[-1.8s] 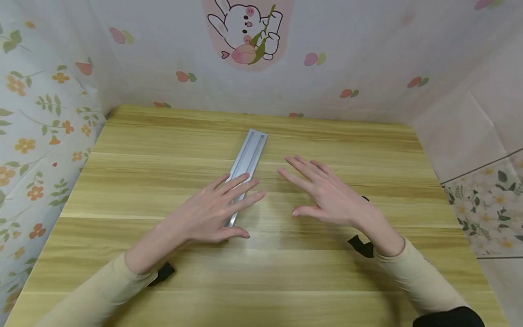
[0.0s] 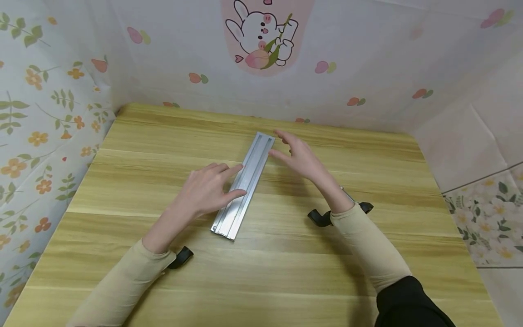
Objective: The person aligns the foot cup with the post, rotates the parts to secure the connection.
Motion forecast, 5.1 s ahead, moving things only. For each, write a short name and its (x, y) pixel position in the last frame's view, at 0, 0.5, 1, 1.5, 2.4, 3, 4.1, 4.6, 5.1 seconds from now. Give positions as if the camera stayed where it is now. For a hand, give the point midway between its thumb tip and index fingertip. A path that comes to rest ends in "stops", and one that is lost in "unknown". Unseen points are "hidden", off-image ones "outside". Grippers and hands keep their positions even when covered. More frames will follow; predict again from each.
silver aluminum profile post: (245, 183) (245, 183) (245, 183) (245, 183) (246, 183) (251, 178) (274, 163) (280, 159) (284, 153)
left hand: (246, 179) (240, 180) (238, 194) (238, 196) (240, 193) (242, 190) (264, 167) (269, 168) (272, 166)
right hand: (274, 140) (271, 136) (269, 141) (270, 145) (270, 144) (276, 138) (305, 112) (311, 106) (314, 104)

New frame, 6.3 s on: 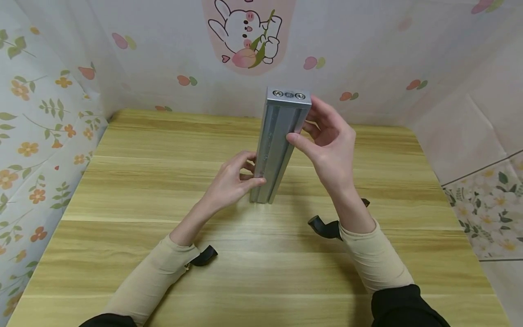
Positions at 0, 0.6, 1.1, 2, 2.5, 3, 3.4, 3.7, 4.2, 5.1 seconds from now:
black foot cup with threaded rod: (364, 203) (364, 203) (364, 203) (364, 203) (364, 203) (364, 203) (364, 203) (364, 203) (364, 203) (349, 196)
left hand: (266, 170) (267, 171) (267, 172) (278, 156) (283, 146) (286, 143) (285, 145) (284, 147) stops
right hand: (298, 116) (297, 124) (298, 126) (318, 133) (336, 149) (350, 163) (354, 171) (353, 177) (354, 188) (352, 205)

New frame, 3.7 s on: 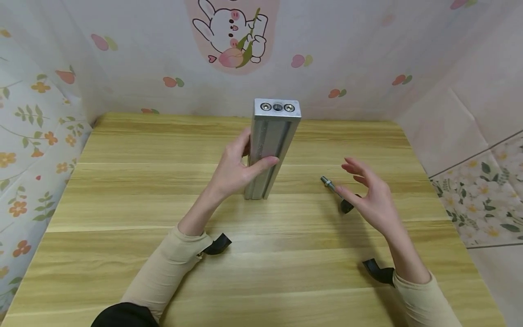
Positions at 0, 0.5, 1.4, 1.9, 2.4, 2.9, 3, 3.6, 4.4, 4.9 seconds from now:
black foot cup with threaded rod: (340, 197) (340, 197) (340, 195) (343, 191) (342, 181) (338, 172) (337, 170) (336, 151) (345, 118) (350, 79)
right hand: (344, 174) (345, 184) (344, 202) (346, 195) (350, 178) (346, 164) (346, 161) (349, 139) (358, 92) (359, 53)

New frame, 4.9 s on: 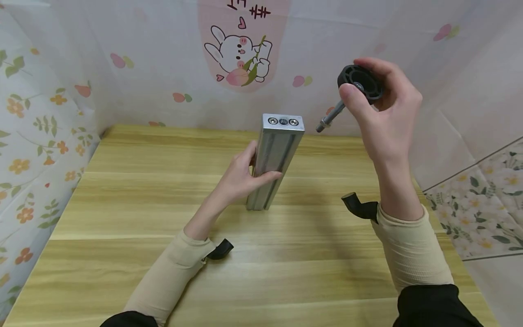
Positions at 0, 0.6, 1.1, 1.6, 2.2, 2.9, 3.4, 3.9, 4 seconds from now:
black foot cup with threaded rod: (351, 94) (348, 71) (337, 51) (323, 52) (309, 64) (304, 69) (304, 70) (300, 70) (299, 70)
right hand: (354, 75) (348, 48) (332, 25) (316, 25) (303, 35) (296, 39) (319, 32) (309, 39) (306, 41)

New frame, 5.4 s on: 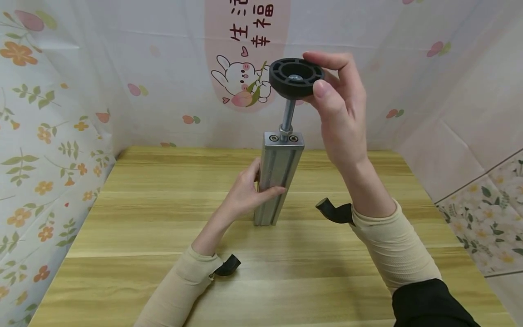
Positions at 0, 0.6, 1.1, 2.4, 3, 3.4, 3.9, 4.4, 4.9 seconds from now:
right hand: (315, 69) (315, 70) (317, 70) (306, 73) (301, 71) (306, 71) (306, 69) (309, 68) (313, 71)

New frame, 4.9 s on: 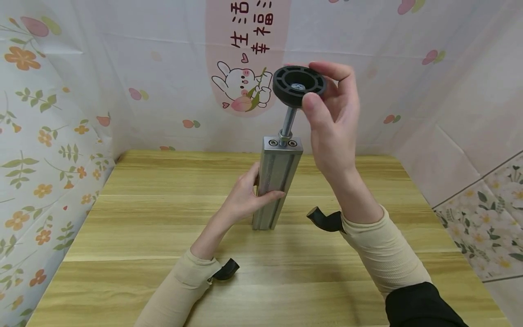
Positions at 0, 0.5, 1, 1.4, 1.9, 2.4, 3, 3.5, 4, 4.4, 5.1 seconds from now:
right hand: (312, 80) (313, 82) (309, 75) (307, 79) (307, 77) (306, 76) (305, 75) (304, 77) (306, 83) (301, 102) (292, 137)

